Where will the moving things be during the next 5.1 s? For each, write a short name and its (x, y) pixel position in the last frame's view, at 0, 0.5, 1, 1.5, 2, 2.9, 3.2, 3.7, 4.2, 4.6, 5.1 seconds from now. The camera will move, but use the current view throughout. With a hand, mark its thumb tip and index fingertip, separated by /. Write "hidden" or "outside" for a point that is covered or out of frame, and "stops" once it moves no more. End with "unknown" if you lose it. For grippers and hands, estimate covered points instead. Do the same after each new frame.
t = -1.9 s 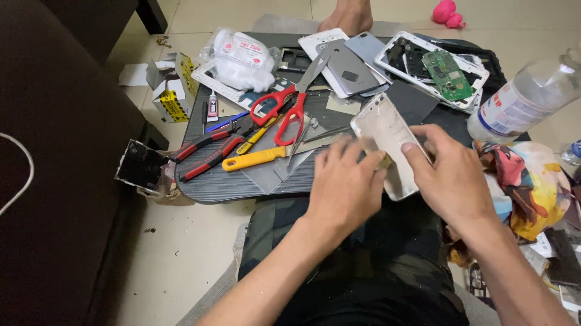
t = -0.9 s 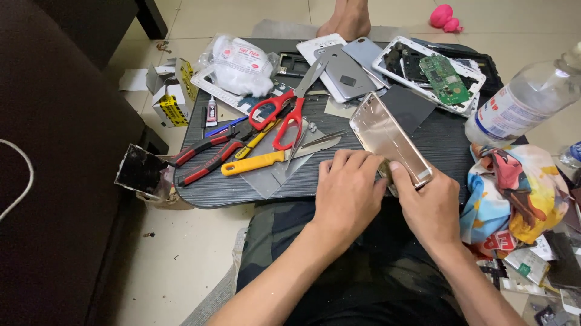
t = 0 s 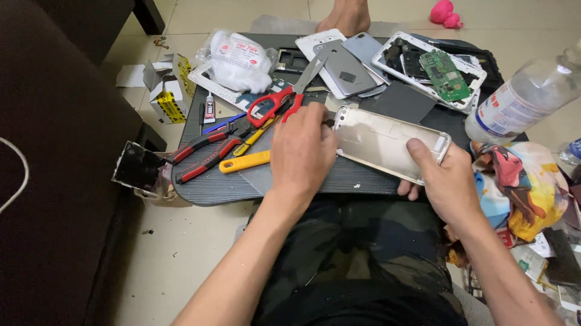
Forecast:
small yellowish sandpaper piece: (329, 121) (338, 138) (344, 137) (341, 140) (346, 139) (338, 136) (340, 139) (332, 132) (339, 134) (341, 135) (328, 122)
left hand: (322, 128)/(323, 116) (332, 144)/(330, 137) (334, 150)/(340, 143) (336, 148)/(336, 135) (337, 147)/(343, 139) (332, 145)/(332, 142) (331, 142)/(331, 139) (328, 133)/(326, 130) (328, 139)/(329, 136) (333, 140)/(333, 135) (323, 129)/(323, 122)

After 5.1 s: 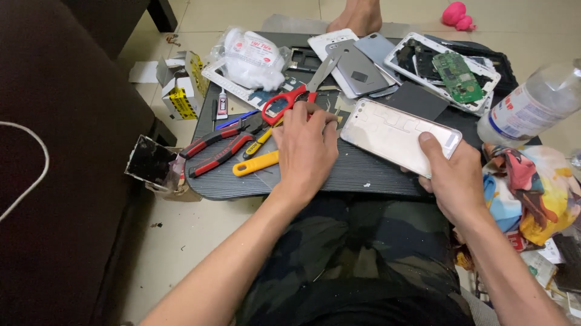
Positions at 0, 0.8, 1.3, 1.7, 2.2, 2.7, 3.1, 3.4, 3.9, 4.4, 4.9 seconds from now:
small yellowish sandpaper piece: (338, 120) hidden hidden (377, 135) (376, 124) (374, 119) (387, 121) (403, 128) (393, 126) (366, 117) (364, 118)
left hand: (332, 127)/(333, 120) (348, 130)/(348, 127) (360, 138)/(362, 131) (403, 180)/(392, 141) (397, 152)/(382, 130) (394, 147)/(379, 123) (410, 152)/(395, 127) (428, 157)/(411, 134) (409, 159)/(401, 131) (380, 147)/(373, 119) (377, 148)/(371, 123)

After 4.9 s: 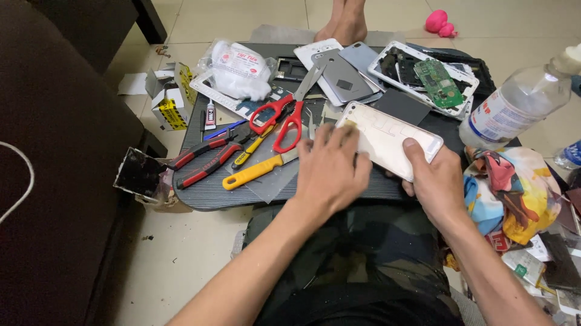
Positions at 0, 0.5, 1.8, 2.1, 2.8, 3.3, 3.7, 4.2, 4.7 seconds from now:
gold phone back housing: (388, 141) (385, 141) (387, 142) (375, 148) (381, 169) (373, 171) (371, 168) stops
small yellowish sandpaper piece: (350, 127) (362, 129) (357, 121) hidden hidden hidden hidden (343, 160) (346, 159)
left hand: (362, 156)/(356, 132) (378, 161)/(369, 135) (353, 145)/(363, 131) (357, 136)/(349, 129) (329, 155)/(334, 148) (321, 151)/(321, 149) (319, 160)/(322, 150) (338, 160)/(335, 160) (343, 159)/(334, 165)
right hand: (409, 139)/(405, 149) (406, 139)/(402, 151) (404, 142)/(399, 162) (387, 172)/(386, 158) (395, 217)/(389, 166) (377, 198)/(395, 171) (373, 200)/(392, 164) (369, 197)/(382, 153) (368, 197)/(379, 177)

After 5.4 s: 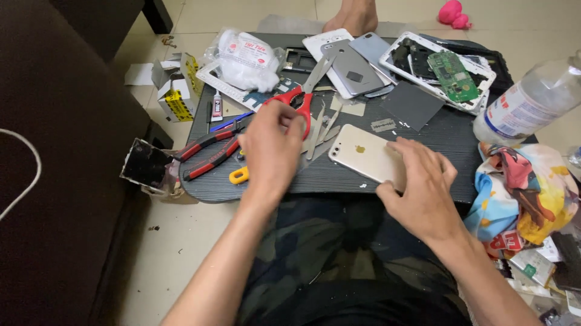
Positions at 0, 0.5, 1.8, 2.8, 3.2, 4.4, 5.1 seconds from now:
small yellowish sandpaper piece: (296, 122) hidden (280, 130) stops
curved metal tweezers: (316, 131) (311, 127) (334, 156) stops
left hand: (300, 125)/(296, 121) (316, 134)/(312, 121) (334, 159)/(336, 151) stops
right hand: (387, 183)/(389, 146) (346, 162)/(349, 145) (369, 149)/(369, 145) stops

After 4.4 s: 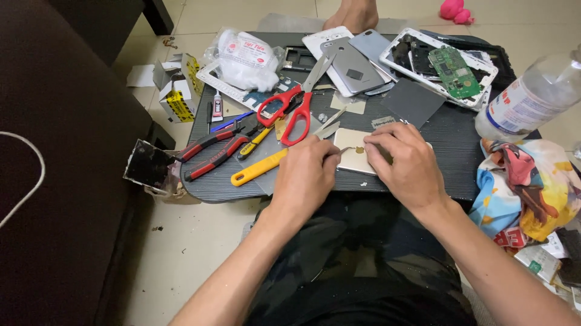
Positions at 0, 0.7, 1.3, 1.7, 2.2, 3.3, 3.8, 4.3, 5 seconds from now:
gold phone back housing: (381, 155) (381, 155) (387, 154) (393, 147) (393, 147) (387, 147) stops
curved metal tweezers: (340, 152) (336, 150) (320, 154) (325, 154) (326, 161) (321, 154) (318, 154) (316, 157) hidden
left hand: (335, 158)/(339, 155) (333, 155)/(336, 152) (328, 152)/(326, 144) (334, 156)/(335, 149) (335, 164)/(331, 156) (324, 161)/(322, 150) (321, 158)/(321, 156) (321, 155)/(319, 154) (324, 154)/(321, 153)
right hand: (367, 144)/(368, 141) (367, 144)/(368, 143) (364, 165)/(388, 133) (358, 172)/(384, 120) (357, 172)/(384, 119) (356, 166)/(383, 120) stops

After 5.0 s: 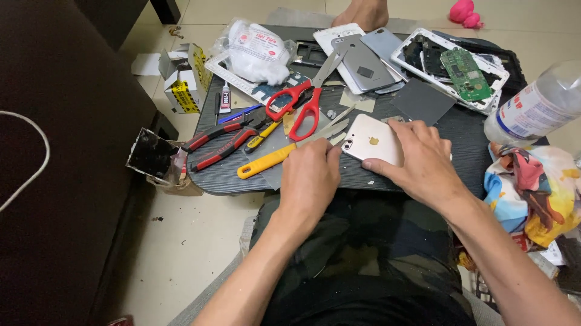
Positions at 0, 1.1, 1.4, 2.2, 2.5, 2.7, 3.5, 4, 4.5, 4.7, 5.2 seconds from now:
gold phone back housing: (395, 146) (402, 167) (402, 167) (402, 167) (402, 168) (403, 168) (404, 168) (402, 167) (402, 167) (400, 167) (424, 147)
curved metal tweezers: hidden (346, 138) (353, 140) (358, 139) (358, 139) (358, 138) (365, 139) (363, 135) (360, 136) (358, 137) (347, 149)
left hand: (334, 151)/(330, 150) (350, 147)/(336, 158) (359, 145)/(345, 157) (363, 145)/(349, 147) (363, 146)/(351, 148) (361, 145)/(349, 139) (368, 144)/(354, 142) (367, 140)/(352, 144) (362, 144)/(346, 148) (364, 145)/(347, 148) (346, 148)/(341, 157)
right hand: (366, 162)/(393, 123) (373, 157)/(424, 150) (372, 157)/(423, 153) (371, 156)/(423, 155) (372, 158)/(423, 154) (373, 157)/(423, 154) (377, 156)/(419, 151) (380, 155)/(418, 151) (375, 154)/(417, 149) (374, 155)/(416, 148) (392, 166)/(412, 109)

